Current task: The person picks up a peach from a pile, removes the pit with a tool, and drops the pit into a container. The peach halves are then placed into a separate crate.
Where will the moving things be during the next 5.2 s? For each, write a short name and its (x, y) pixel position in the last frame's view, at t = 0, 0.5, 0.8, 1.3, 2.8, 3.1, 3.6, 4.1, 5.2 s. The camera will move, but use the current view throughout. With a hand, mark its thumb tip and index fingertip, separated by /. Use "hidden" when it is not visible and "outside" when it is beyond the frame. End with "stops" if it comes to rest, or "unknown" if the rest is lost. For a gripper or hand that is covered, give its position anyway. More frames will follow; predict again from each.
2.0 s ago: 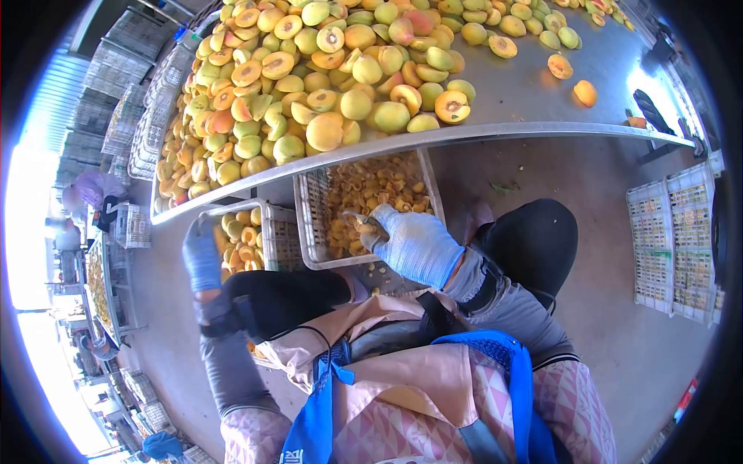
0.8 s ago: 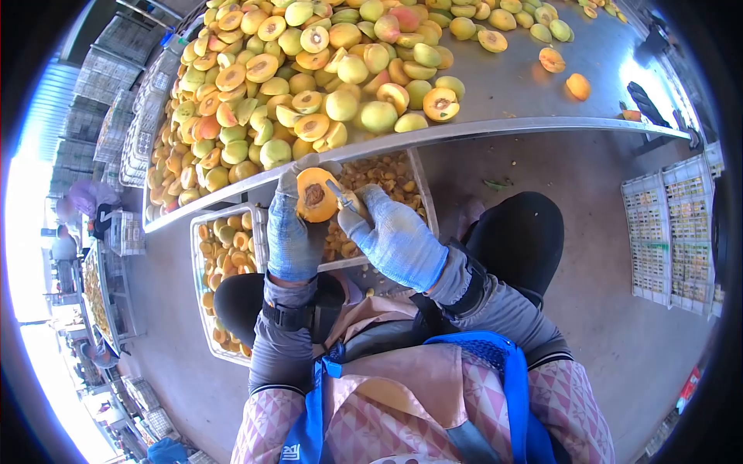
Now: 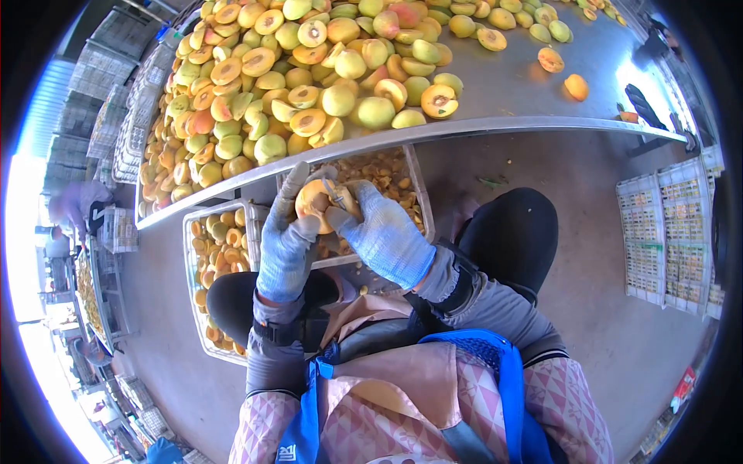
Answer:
orange peach half: (322, 204) (309, 219) (310, 230) (316, 231) (325, 220) stops
metal pitting tool: (340, 200) (325, 223) (328, 234) (331, 240) stops
left hand: (296, 207)/(310, 172) (268, 198)/(308, 180) (280, 204)/(318, 196) (284, 198)/(329, 202) (289, 191)/(329, 194) (298, 186)/(334, 196) (296, 186)/(336, 195) (296, 192)/(327, 197) (296, 190)/(335, 197)
right hand: (331, 219)/(347, 195) (321, 245)/(338, 218) (327, 255)/(341, 227) (332, 261)/(347, 238) (331, 261)/(340, 231) (345, 261)/(355, 233) (347, 254)/(350, 237) (342, 264)/(349, 233) (341, 264)/(347, 247)

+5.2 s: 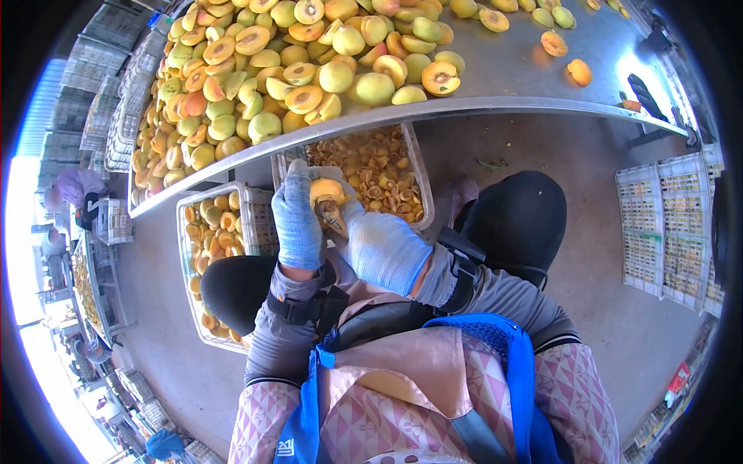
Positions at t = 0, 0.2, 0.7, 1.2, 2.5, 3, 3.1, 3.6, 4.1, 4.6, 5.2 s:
orange peach half: (326, 198) (326, 198) (324, 205) (328, 199) (321, 205) (325, 201) (325, 201) (324, 197) (318, 193) (310, 193) (306, 200)
metal pitting tool: (333, 219) (334, 221) (333, 222) (334, 222) (332, 218) (330, 224) (331, 220) (331, 214) (327, 210) (320, 210) (317, 216)
left hand: (292, 166)/(333, 173) (287, 173)/(327, 172) (290, 171)/(333, 173) (300, 169)/(334, 176) (309, 176)/(334, 170) (308, 178)/(316, 173) (306, 177)/(313, 171) (304, 170)/(318, 168) (296, 168)/(314, 167) (284, 170)/(306, 167) (280, 174)/(304, 171)
right hand: (339, 244)/(345, 226) (331, 244)/(336, 219) (330, 241)/(325, 226) (337, 245)/(337, 226) (319, 245)/(322, 241) (324, 244)/(331, 224) (331, 243)/(340, 219) (334, 227)/(344, 215) (327, 231)/(335, 206) (312, 229)/(316, 214) (309, 234)/(317, 216)

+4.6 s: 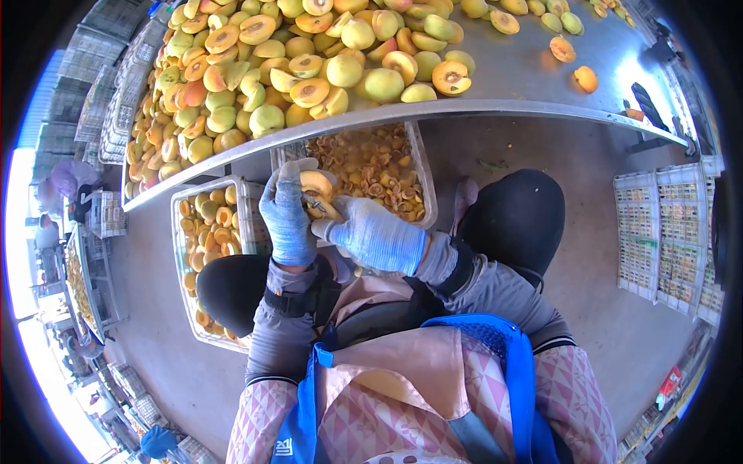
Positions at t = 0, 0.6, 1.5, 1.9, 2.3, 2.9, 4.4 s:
orange peach half: (317, 191) (313, 198) (314, 201) (316, 215) (318, 193) (322, 208) (264, 202)
metal pitting tool: (327, 209) (324, 215) (325, 217) (325, 226) (328, 211) (331, 221) (326, 207)
left hand: (292, 166)/(313, 163) (287, 170)/(312, 168) (289, 171)/(317, 174) (298, 183)/(327, 190) (285, 175)/(303, 159) (288, 183)/(321, 177) (223, 194)/(258, 175)
right hand: (319, 229)/(322, 213) (315, 235)/(324, 215) (317, 239)/(320, 231) (324, 255)/(330, 261) (321, 226)/(327, 239) (328, 243)/(330, 244) (335, 213)/(336, 231)

